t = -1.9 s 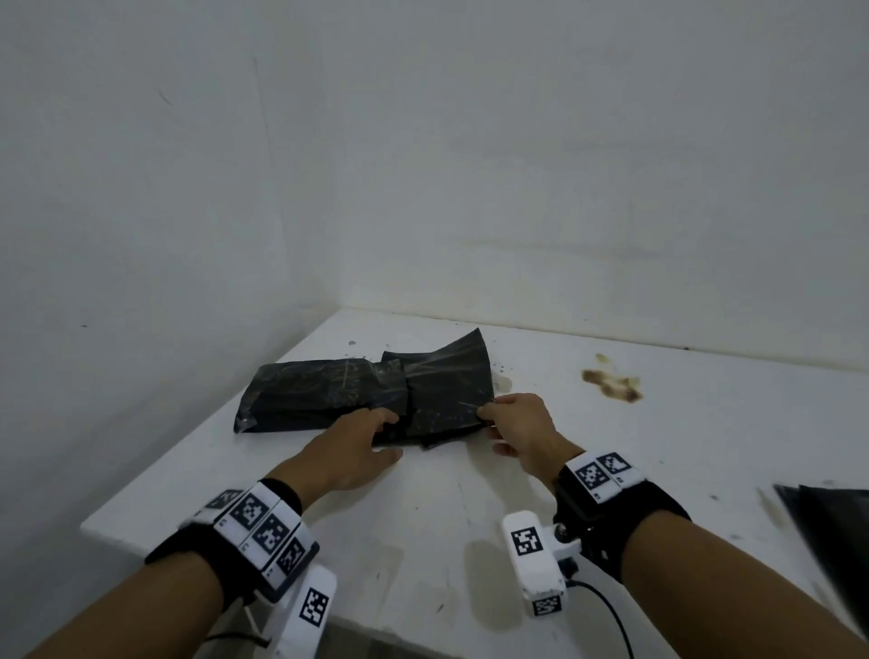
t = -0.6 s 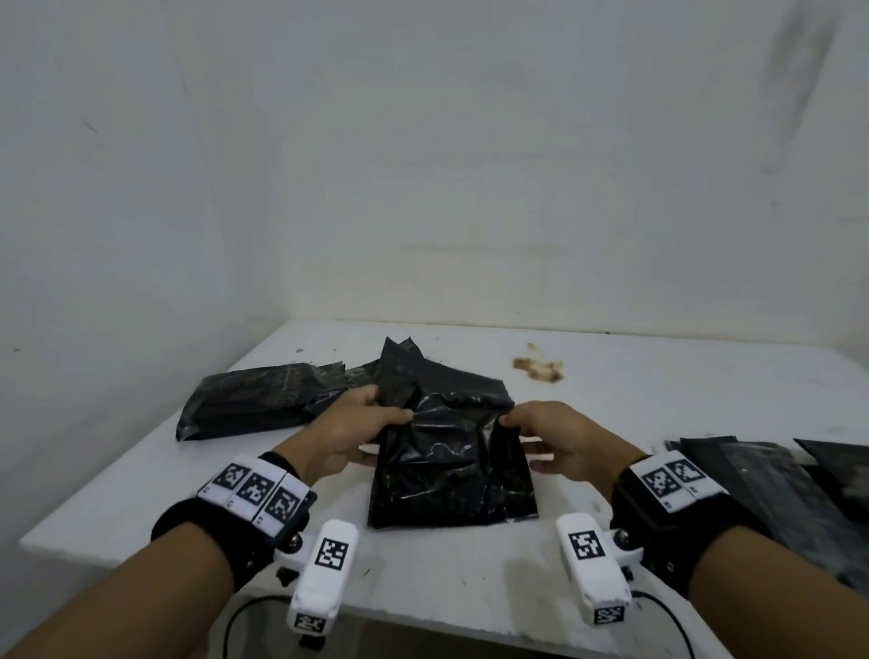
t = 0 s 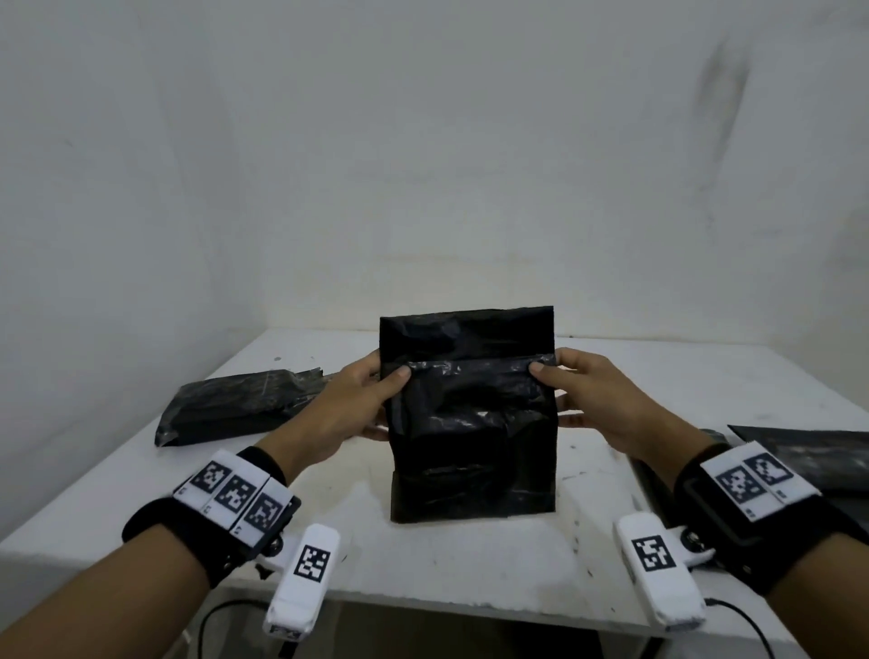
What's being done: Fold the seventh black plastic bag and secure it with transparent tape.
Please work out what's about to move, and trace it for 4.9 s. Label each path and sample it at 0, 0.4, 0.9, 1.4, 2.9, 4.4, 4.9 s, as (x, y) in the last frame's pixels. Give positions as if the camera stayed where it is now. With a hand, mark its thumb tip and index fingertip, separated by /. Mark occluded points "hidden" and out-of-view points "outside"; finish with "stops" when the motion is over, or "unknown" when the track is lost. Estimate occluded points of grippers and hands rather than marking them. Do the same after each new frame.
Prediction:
black plastic bag: (471, 414) (481, 422) (488, 441) (485, 441) (483, 460) (485, 458) (464, 451)
left hand: (409, 365)/(418, 359) (398, 364)/(404, 361) (389, 369)/(404, 377) (403, 390)/(399, 382) (414, 438)/(412, 394) (402, 453)/(398, 402) (454, 446)/(468, 417)
right hand: (531, 364)/(528, 372) (550, 361)/(547, 357) (576, 362)/(558, 364) (563, 397)/(561, 385) (555, 430)/(556, 396) (534, 398)/(538, 395) (492, 368)/(495, 360)

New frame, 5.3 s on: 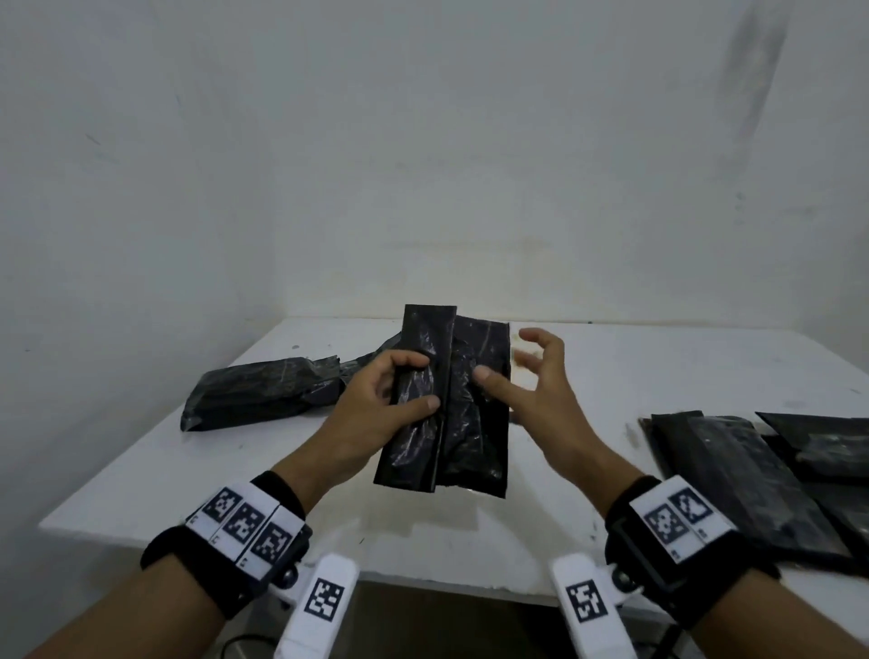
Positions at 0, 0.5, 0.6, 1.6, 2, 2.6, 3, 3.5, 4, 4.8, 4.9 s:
black plastic bag: (447, 401) (420, 424) (394, 428) (234, 528) (184, 510) (299, 480) (363, 443) (388, 441) (398, 447) (417, 460) (419, 465)
strip of transparent tape: hidden hidden hidden (315, 626) (324, 579) (322, 474) (365, 440) (388, 434) (399, 441) (426, 460) (430, 463)
left hand: (435, 401)/(426, 366) (398, 432)/(392, 394) (372, 440)/(367, 400) (208, 543)/(197, 496) (156, 529)/(150, 465) (274, 494)/(269, 418) (338, 459)/(328, 384) (374, 454)/(359, 380) (396, 482)/(369, 385) (416, 495)/(399, 389) (416, 498)/(404, 390)
right hand: (477, 367)/(516, 333) (424, 416)/(445, 367) (412, 417)/(436, 375) (337, 618)/(336, 596) (328, 605)/(342, 565) (326, 501)/(340, 395) (368, 470)/(374, 372) (397, 462)/(394, 369) (404, 439)/(408, 370) (401, 397)/(444, 336) (394, 409)/(445, 337)

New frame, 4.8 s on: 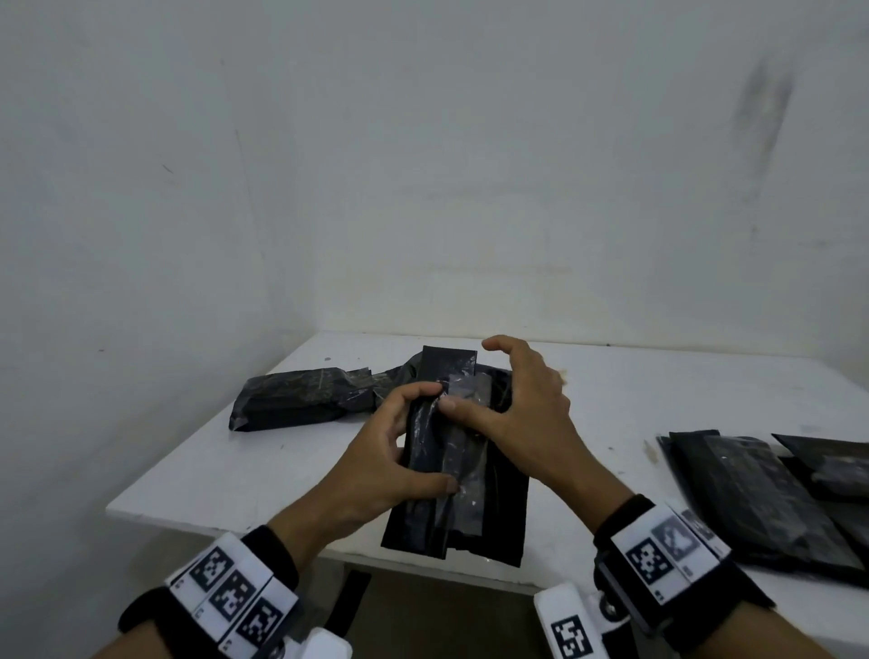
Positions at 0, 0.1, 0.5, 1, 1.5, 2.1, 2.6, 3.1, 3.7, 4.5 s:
black plastic bag: (458, 455) (459, 459) (452, 475) (501, 494) (504, 491) (503, 501) (523, 503) (516, 503) (508, 516) (560, 465)
strip of transparent tape: (466, 455) (469, 458) (458, 475) (498, 485) (502, 487) (499, 499) (522, 487) (510, 492) (512, 509) (560, 460)
left hand: (456, 486)/(442, 392) (457, 488)/(446, 393) (445, 498)/(448, 404) (440, 480)/(450, 446) (509, 554)/(502, 497) (476, 546)/(481, 522) (518, 512)/(506, 457) (495, 509)/(479, 452) (506, 510)/(484, 459) (551, 463)/(516, 426)
right hand: (446, 398)/(482, 347) (440, 407)/(482, 348) (471, 404)/(476, 381) (524, 437)/(542, 432) (512, 516)/(510, 479) (515, 516)/(513, 477) (518, 542)/(508, 496) (524, 531)/(513, 492) (548, 514)/(563, 497) (575, 514)/(588, 461)

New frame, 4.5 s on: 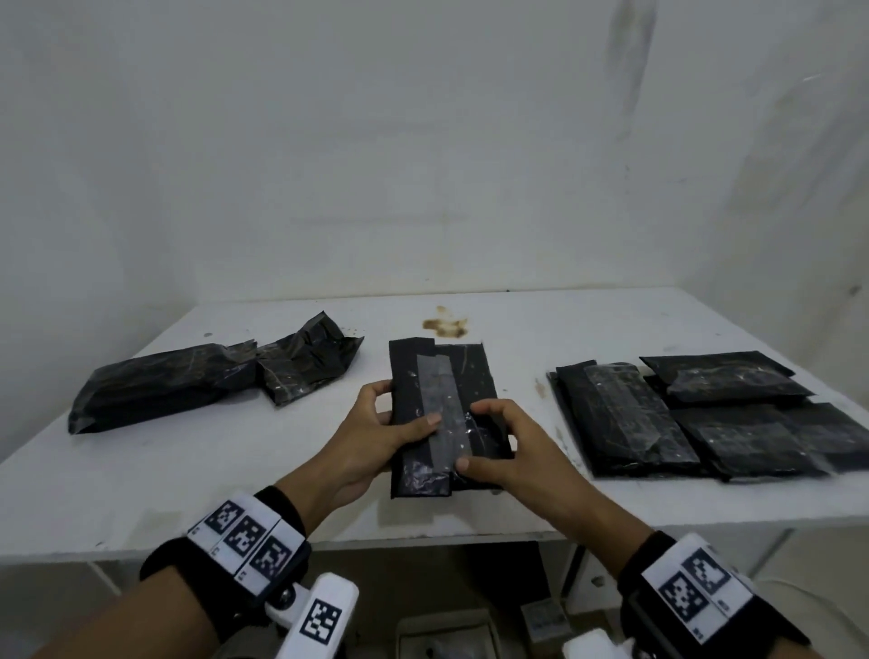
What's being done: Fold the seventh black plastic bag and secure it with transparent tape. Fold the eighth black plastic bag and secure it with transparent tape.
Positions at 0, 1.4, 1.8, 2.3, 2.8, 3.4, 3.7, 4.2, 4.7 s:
black plastic bag: (447, 416) (627, 401) (609, 387) stops
black plastic bag: (307, 359) (307, 359) (307, 359) (307, 359) (384, 402) (407, 414) (422, 397) (426, 397) (420, 392)
strip of transparent tape: (443, 412) (634, 383) (613, 385) stops
left hand: (437, 416)/(404, 383) (605, 381)/(599, 364) (439, 367)/(428, 341) (327, 401)/(316, 389) (396, 416)/(398, 402) (359, 387)/(358, 388) (361, 363)/(357, 373) (357, 360)/(358, 368) (339, 338)/(347, 354)
right hand: (460, 462)/(472, 408) (629, 419)/(623, 392) (516, 373)/(512, 364) (386, 383)/(390, 378) (408, 397)/(440, 366) (447, 417)/(451, 369) (475, 357)/(481, 365) (479, 347)/(481, 355) (487, 326)/(482, 330)

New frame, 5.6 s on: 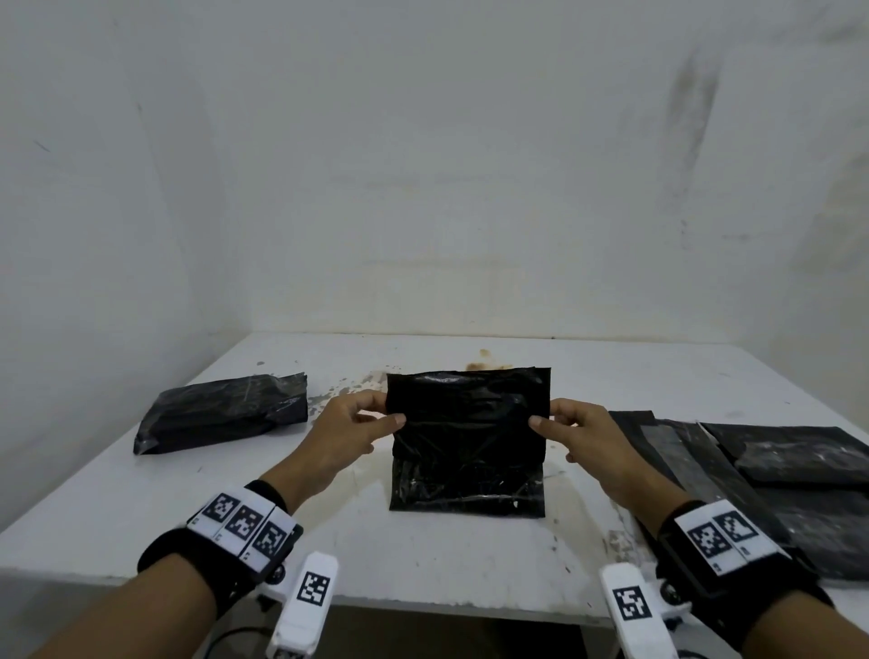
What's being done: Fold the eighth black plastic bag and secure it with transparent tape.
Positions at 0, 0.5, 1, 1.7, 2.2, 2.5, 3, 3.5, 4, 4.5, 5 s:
black plastic bag: (468, 442) (467, 463) (467, 475) (444, 472) (457, 461) (461, 435) (437, 411) (409, 450) (400, 465) (232, 519) (115, 620)
left hand: (403, 415)/(403, 408) (383, 409)/(403, 420) (401, 449)/(394, 426) (377, 446)/(379, 430) (422, 440)/(427, 408) (426, 433)/(439, 411) (414, 437)/(402, 371) (375, 394)/(371, 353) (359, 435)/(352, 382) (175, 575)/(171, 460) outside/(37, 557)
right hand: (533, 417)/(533, 426) (560, 413)/(533, 422) (530, 464)/(537, 435) (503, 468)/(503, 447) (513, 436)/(501, 420) (514, 380)/(521, 348) (432, 447)/(446, 408) (407, 516)/(404, 470) (399, 570)/(385, 489) (274, 601)/(294, 524) (233, 633)/(235, 621)

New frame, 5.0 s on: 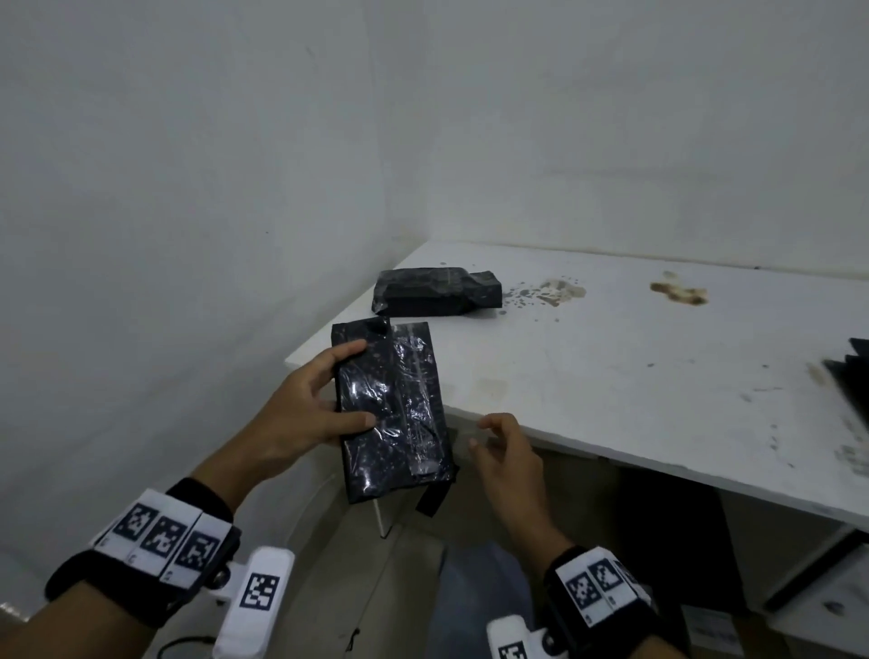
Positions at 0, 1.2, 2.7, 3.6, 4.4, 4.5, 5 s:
black plastic bag: (392, 409) (435, 385) (632, 362) (668, 347) (655, 407) (650, 402) (641, 405)
strip of transparent tape: hidden (493, 338) (641, 370) (675, 351) (654, 401) (665, 391) (646, 414)
left hand: (373, 420)/(367, 345) (416, 401)/(416, 321) (603, 370)/(601, 280) (672, 395)/(629, 268) (647, 404)/(658, 372) (646, 434)/(652, 400) (638, 463)/(627, 420)
right hand: (474, 438)/(477, 429) (495, 369)/(510, 297) (629, 339)/(622, 310) (673, 278)/(680, 274) (682, 384)/(661, 369) (661, 413)/(635, 392) (648, 415)/(654, 377)

